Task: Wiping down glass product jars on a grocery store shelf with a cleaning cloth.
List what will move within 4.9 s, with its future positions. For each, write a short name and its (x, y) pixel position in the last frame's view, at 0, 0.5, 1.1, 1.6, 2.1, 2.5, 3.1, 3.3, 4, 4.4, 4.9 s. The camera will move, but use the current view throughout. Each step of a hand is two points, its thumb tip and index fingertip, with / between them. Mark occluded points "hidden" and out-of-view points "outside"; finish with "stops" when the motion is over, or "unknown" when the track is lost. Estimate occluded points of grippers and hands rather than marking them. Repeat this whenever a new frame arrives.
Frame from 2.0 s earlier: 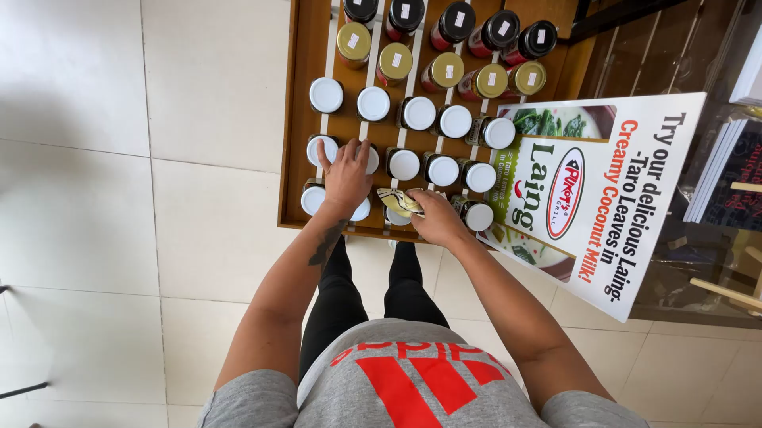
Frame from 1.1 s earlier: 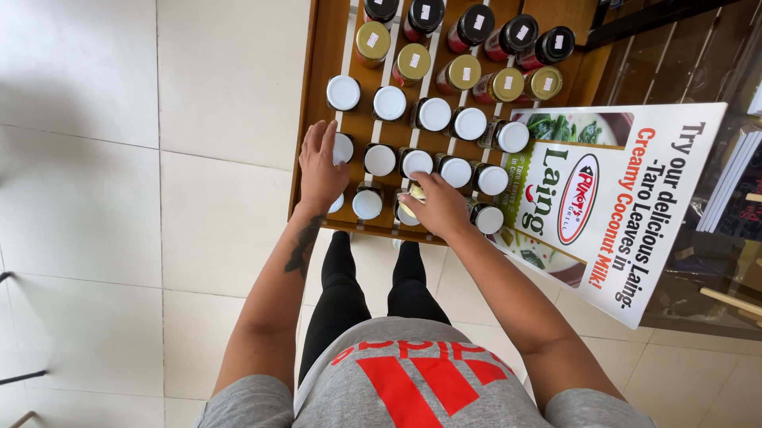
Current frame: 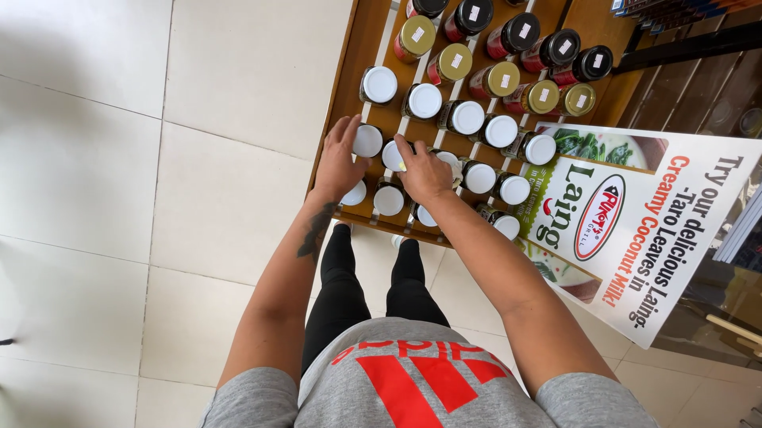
yellow striped cleaning cloth: (454, 176) (456, 175) (456, 175) (450, 182) (523, 211) (453, 186) (521, 154) (477, 158) (461, 227) (456, 249) (356, 216)
left hand: (367, 164)/(357, 115) (371, 160)/(361, 115) (366, 165)/(356, 121) (378, 165)/(370, 130) (427, 205)/(435, 177) (439, 178)/(435, 170) (394, 159)/(404, 156) (368, 151)/(380, 152) (351, 190)/(363, 188) (329, 208)/(340, 207) (192, 166)/(214, 166)
right hand: (401, 176)/(399, 137) (407, 174)/(402, 137) (401, 175)/(402, 131) (449, 198)/(459, 164) (530, 221)/(540, 200) (451, 203)/(460, 179) (502, 167)/(533, 150) (465, 169)/(488, 149) (470, 224)/(475, 208) (472, 246)/(474, 232) (361, 214)/(369, 198)

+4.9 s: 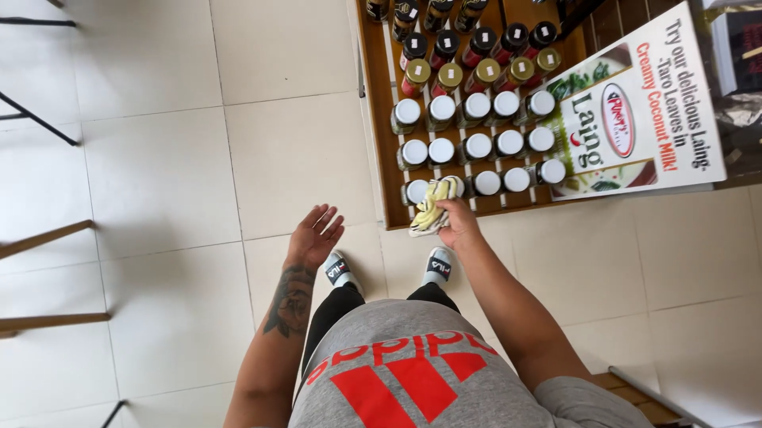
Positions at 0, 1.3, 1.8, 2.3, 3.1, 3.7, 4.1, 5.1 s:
yellow striped cleaning cloth: (435, 206) (473, 113) (418, 68) (409, 107) (456, 97) outside (460, 2) outside
gold-lidded jar with red label: (416, 76) (416, 76) (416, 76) (416, 76) (423, 70) outside outside outside
left hand: (316, 208)/(327, 206) (298, 60)/(308, 66) (352, 40)/(359, 47) (400, 73)/(416, 53) (409, 79)/(431, 60) (444, 0)/outside outside outside
right hand: (438, 201)/(438, 189) (472, 105)/(487, 101) (407, 92)/(412, 78) (415, 109)/(422, 110) (474, 98)/(472, 101) (465, 9)/outside outside outside

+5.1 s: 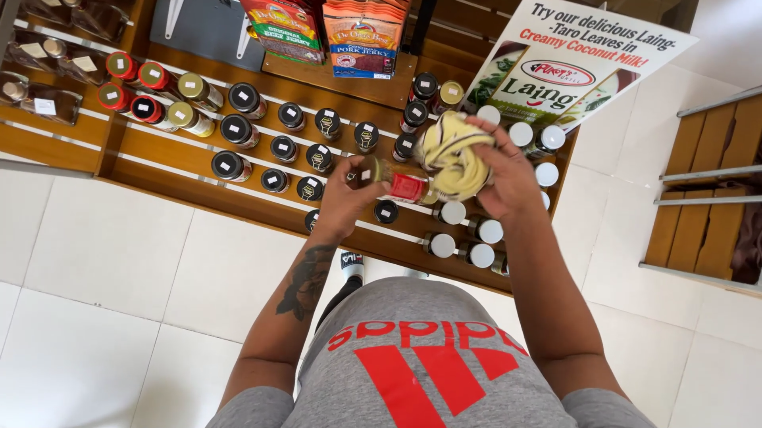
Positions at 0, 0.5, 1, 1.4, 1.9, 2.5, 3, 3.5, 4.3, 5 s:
yellow striped cleaning cloth: (454, 156) (483, 193) (479, 212) (481, 213) (472, 208) (434, 218) (433, 212) (468, 200) (433, 192) (416, 215)
gold-lidded jar with red label: (399, 183) (417, 206) (427, 217) (423, 217) (422, 216) (420, 219) (420, 219) (420, 219) (420, 219) hidden
gold-lidded jar with red label: (427, 191) (427, 191) (427, 191) (427, 191) (427, 191) (423, 192) (423, 188) (428, 185) (398, 149) (387, 165)
left hand: (385, 187)/(370, 162) (427, 224)/(414, 191) (430, 233)/(422, 204) (427, 232)/(417, 209) (430, 234)/(413, 202) (407, 228)/(395, 201) (399, 218)/(391, 199) (421, 166)/(426, 149) (366, 125)/(405, 124) (367, 160)/(378, 128)
right hand: (475, 143)/(470, 120) (495, 185)/(492, 178) (488, 203)/(483, 197) (488, 204)/(488, 199) (479, 201)/(476, 197) (413, 198)/(436, 173) (418, 199)/(438, 177) (452, 193)/(443, 156) (427, 160)/(421, 143) (411, 168)/(393, 143)

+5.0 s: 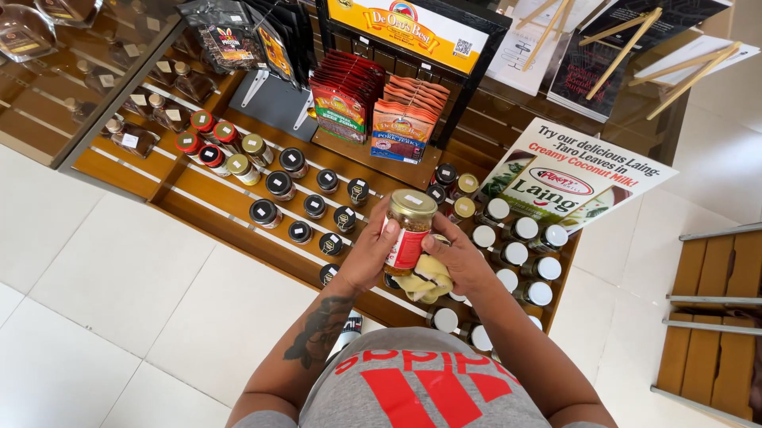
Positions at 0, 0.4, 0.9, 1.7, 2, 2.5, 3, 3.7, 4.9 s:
yellow striped cleaning cloth: (426, 278) (421, 283) (420, 281) (426, 290) (431, 299) (458, 307) (461, 316) (425, 306) (445, 223)
gold-lidded jar with red label: (407, 232) (406, 231) (399, 228) (409, 226) (417, 231) (439, 239) (445, 249) (409, 245) (402, 252)
left hand: (393, 222)/(405, 200) (419, 231)/(395, 199) (422, 232)/(404, 207) (433, 244)/(418, 204) (450, 245)/(429, 209) (469, 256)/(450, 220) (467, 253)/(469, 229) (431, 255)/(413, 220) (394, 229)/(403, 219)
right hand: (428, 236)/(415, 214) (424, 241)/(407, 227) (415, 246)/(411, 217) (413, 270)/(414, 235) (431, 270)/(425, 244) (459, 279)/(453, 244) (464, 285)/(455, 247) (428, 272)/(425, 242) (448, 236)/(450, 215)

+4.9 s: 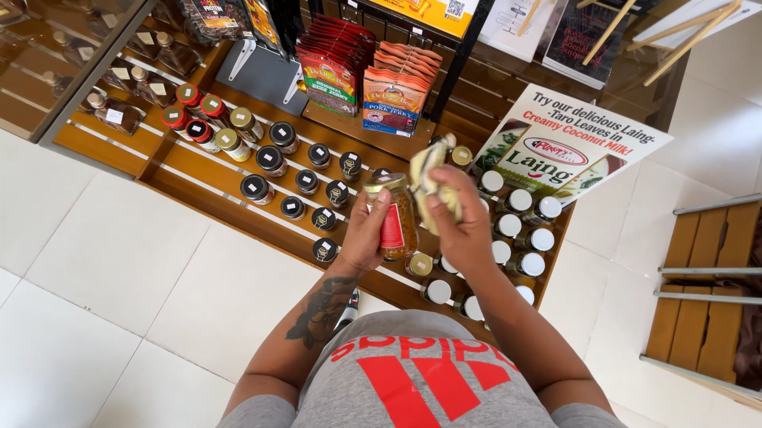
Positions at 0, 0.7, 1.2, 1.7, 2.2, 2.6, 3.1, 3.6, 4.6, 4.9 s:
yellow striped cleaning cloth: (433, 181) (446, 196) (457, 212) (460, 189) (428, 230) (408, 193) (421, 218) (442, 186) (445, 248) (442, 253)
gold-lidded jar with red label: (393, 216) (404, 218) (403, 215) (406, 227) (389, 214) (380, 209) (366, 199) (405, 219) (399, 234) (396, 236)
left hand: (383, 192)/(393, 182) (403, 205)/(412, 192) (396, 200)/(421, 193) (420, 241)/(418, 204) (396, 213)/(395, 186) (369, 195)/(392, 187) (338, 177)/(377, 178) (390, 196)/(412, 199) (384, 203)/(407, 203) (393, 203)/(412, 194)
right hand: (436, 194)/(438, 172) (435, 222)/(436, 197) (446, 221)/(439, 205) (459, 187)/(457, 172) (421, 209)/(415, 198) (407, 216)/(404, 191) (415, 236)/(411, 213) (443, 194)/(444, 176) (425, 248)/(408, 195) (425, 249)/(410, 197)

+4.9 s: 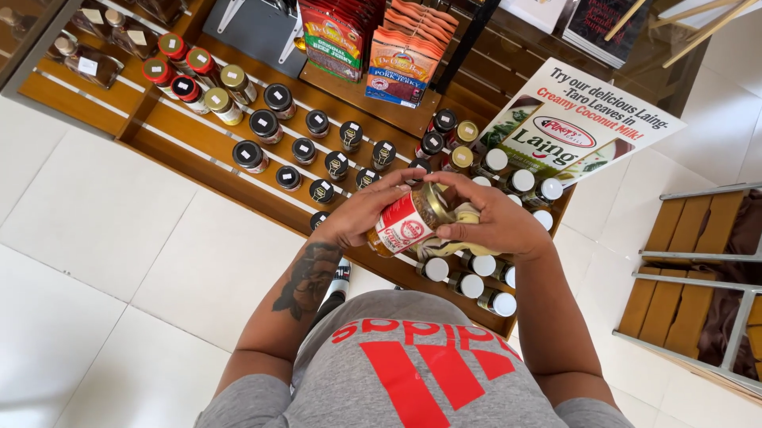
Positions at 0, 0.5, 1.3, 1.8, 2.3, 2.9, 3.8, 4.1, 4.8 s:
yellow striped cleaning cloth: (458, 241) (469, 227) (480, 224) hidden hidden hidden (454, 213) (449, 206) (494, 197)
gold-lidded jar with red label: (408, 220) (423, 203) (452, 202) (434, 203) stops
gold-lidded jar with red label: (445, 183) (445, 183) (445, 183) (445, 183) (445, 183) (445, 183) (445, 183) (443, 182) (465, 179)
left hand: (407, 185)/(425, 176) (407, 182)/(417, 179) (389, 209)/(392, 211) (381, 223)/(383, 223) (379, 223)/(380, 222) (380, 224)/(381, 223) (382, 228)/(383, 227) (381, 225)/(381, 222) (423, 199)/(415, 179)
right hand: (440, 236)/(428, 180) (452, 211)/(447, 172) (461, 221)/(465, 188) (439, 221)/(442, 190) (432, 221)/(433, 192) (434, 220)/(440, 186) (446, 202)/(458, 190) (436, 188)/(457, 166) (473, 181)/(481, 157)

